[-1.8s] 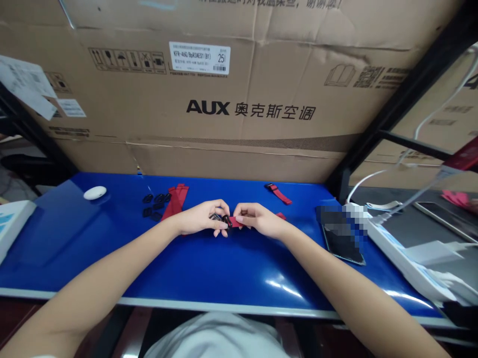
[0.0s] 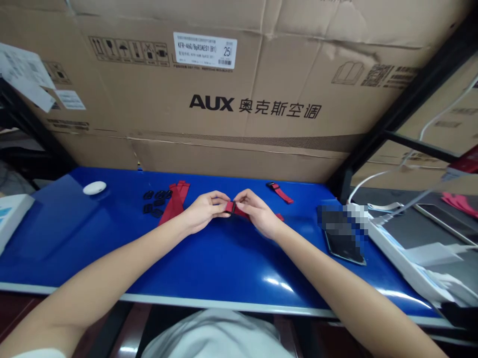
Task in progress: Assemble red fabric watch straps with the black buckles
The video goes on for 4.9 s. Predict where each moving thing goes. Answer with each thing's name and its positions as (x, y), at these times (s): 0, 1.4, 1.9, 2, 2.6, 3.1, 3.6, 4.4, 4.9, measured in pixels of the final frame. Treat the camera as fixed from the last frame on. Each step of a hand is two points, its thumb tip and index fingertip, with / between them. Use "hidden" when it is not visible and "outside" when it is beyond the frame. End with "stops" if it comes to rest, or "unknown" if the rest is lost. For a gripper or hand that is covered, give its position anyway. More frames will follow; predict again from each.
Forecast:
red fabric strap: (240, 212) (234, 202) (230, 200) (228, 202) (231, 207) (230, 206) (230, 208) (234, 211) (237, 202)
black buckle: (233, 208) (223, 201) (212, 196) (213, 197) (228, 202) hidden hidden (236, 211) (233, 201)
left hand: (233, 205)/(228, 199) (221, 203)/(219, 196) (210, 196)/(205, 195) (215, 193)/(210, 194) (229, 198)/(225, 194) (231, 200)/(225, 195) (234, 204)/(229, 198) (238, 216)/(237, 204) (236, 210)/(231, 200)
right hand: (237, 204)/(237, 203) (252, 206)/(253, 202) (255, 202)/(254, 196) (251, 202)/(247, 196) (234, 209)/(238, 206) (231, 208)/(240, 201) (231, 208)/(242, 200) (239, 209)/(242, 202) (237, 214)/(235, 198)

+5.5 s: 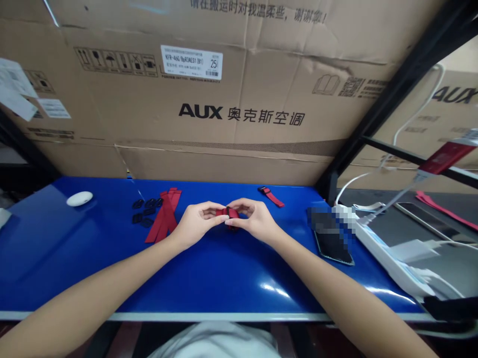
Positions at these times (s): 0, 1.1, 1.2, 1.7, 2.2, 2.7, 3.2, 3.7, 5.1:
red fabric strap: (229, 213) (230, 215) (230, 216) (224, 221) (220, 205) (258, 197) stops
black buckle: (228, 212) (226, 214) (226, 215) (232, 213) (221, 203) (255, 192) stops
black buckle loop: hidden hidden hidden (238, 209) (221, 198) (251, 188) stops
left hand: (228, 219)/(225, 210) (225, 212)/(218, 211) (225, 213)/(218, 210) (219, 227)/(215, 224) (226, 223)/(232, 218) (218, 222)/(215, 202) unknown
right hand: (227, 223)/(228, 209) (227, 222)/(226, 210) (228, 222)/(227, 210) (234, 218)/(231, 207) (237, 212)/(236, 202) unknown

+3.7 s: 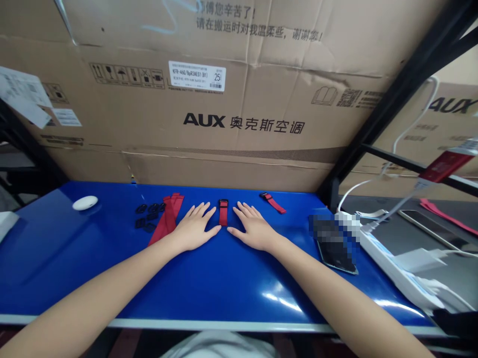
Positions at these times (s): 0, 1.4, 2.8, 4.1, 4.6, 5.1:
red fabric strap: hidden (170, 209) (246, 225) (249, 222) (251, 225) (245, 227)
black buckle loop: hidden hidden (197, 201) (243, 217) (242, 218) hidden
black buckle: hidden hidden hidden hidden (170, 204) (220, 219)
left hand: (220, 228)/(217, 209) (187, 213)/(188, 209) (200, 200)/(198, 199) (175, 217)/(176, 215) (175, 211)/(172, 209) (219, 216)/(222, 215)
right hand: (229, 229)/(232, 207) (244, 220)/(240, 209) (233, 221)/(230, 225) (231, 219)/(234, 219) (232, 218)/(233, 222) (230, 222)/(233, 226)

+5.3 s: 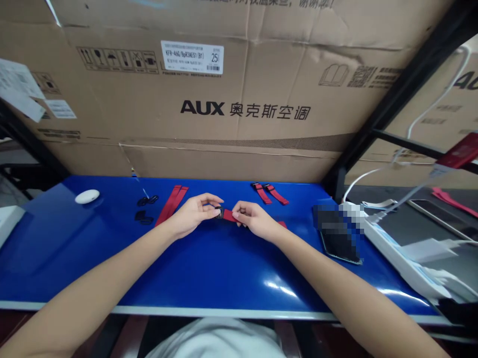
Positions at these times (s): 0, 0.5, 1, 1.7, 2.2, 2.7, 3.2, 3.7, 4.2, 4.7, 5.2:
red fabric strap: (246, 219) (246, 218) (238, 216) (227, 213) (230, 205) (225, 209) (228, 210) stops
black buckle loop: hidden hidden hidden hidden hidden (227, 205) (247, 209) (231, 212) hidden hidden hidden
black buckle: (220, 212) (222, 215) (229, 212) (228, 217) (226, 212) (220, 214) (211, 208) (217, 211) (223, 212) hidden hidden
left hand: (221, 213)/(222, 202) (225, 213)/(221, 207) (225, 215)/(225, 206) (228, 220)/(229, 216) (227, 215)/(225, 209) (222, 214)/(223, 210) (216, 206)/(214, 205) (219, 205)/(213, 206) (226, 208)/(220, 206) (230, 213)/(228, 207) (229, 212)/(227, 205)
right hand: (232, 215)/(235, 218) (232, 214)/(235, 218) (232, 209)/(231, 207) (230, 219)/(236, 222) (241, 214)/(237, 207) (236, 219)/(229, 202) (238, 218)/(240, 210) (237, 211)/(236, 209) (233, 213)/(234, 219) (235, 214)/(237, 218) (232, 211)/(234, 215)

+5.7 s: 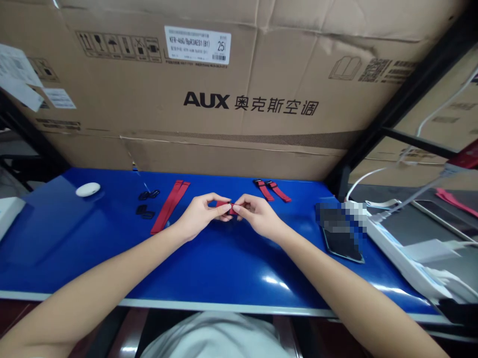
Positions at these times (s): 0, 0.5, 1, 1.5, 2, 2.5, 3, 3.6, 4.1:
black buckle loop: hidden hidden hidden hidden hidden hidden hidden (248, 213) (227, 194)
black buckle: hidden hidden hidden (231, 207) (236, 207) (238, 208) (236, 208) (237, 216) (227, 201)
left hand: (231, 207)/(230, 201) (233, 209)/(232, 203) (233, 216)/(233, 203) (234, 216)/(231, 202) (234, 215)/(226, 204) (233, 213)/(228, 203) (229, 203)/(227, 203) (224, 216)/(222, 216) (228, 220)/(233, 220)
right hand: (232, 207)/(236, 211) (232, 210)/(236, 213) (234, 210)/(233, 212) (233, 206)/(242, 214) (235, 215)/(230, 203) (235, 216)/(236, 204) (235, 216)/(234, 203) (239, 221)/(236, 213) (245, 201)/(249, 192)

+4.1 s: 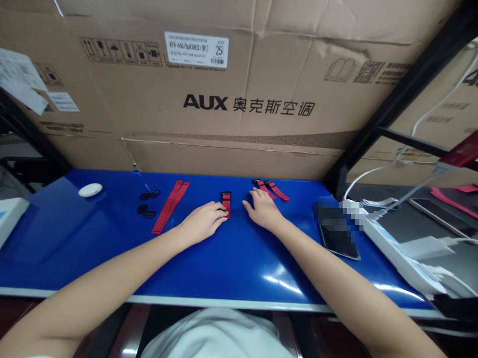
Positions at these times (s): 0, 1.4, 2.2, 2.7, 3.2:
red fabric strap: (226, 205) (224, 204) (224, 204) (224, 204) (215, 194)
black buckle: (226, 200) (222, 195) (222, 195) (222, 195) (218, 190)
red fabric strap: hidden hidden hidden (178, 187) (160, 206)
left hand: (227, 218)/(232, 218) (223, 218)/(218, 199) (223, 218)/(217, 199) (180, 197)/(168, 191) (174, 201)/(164, 200)
right hand: (245, 201)/(248, 192) (233, 216)/(234, 198) (232, 216)/(234, 198) (235, 218)/(221, 209) (222, 212)/(215, 192)

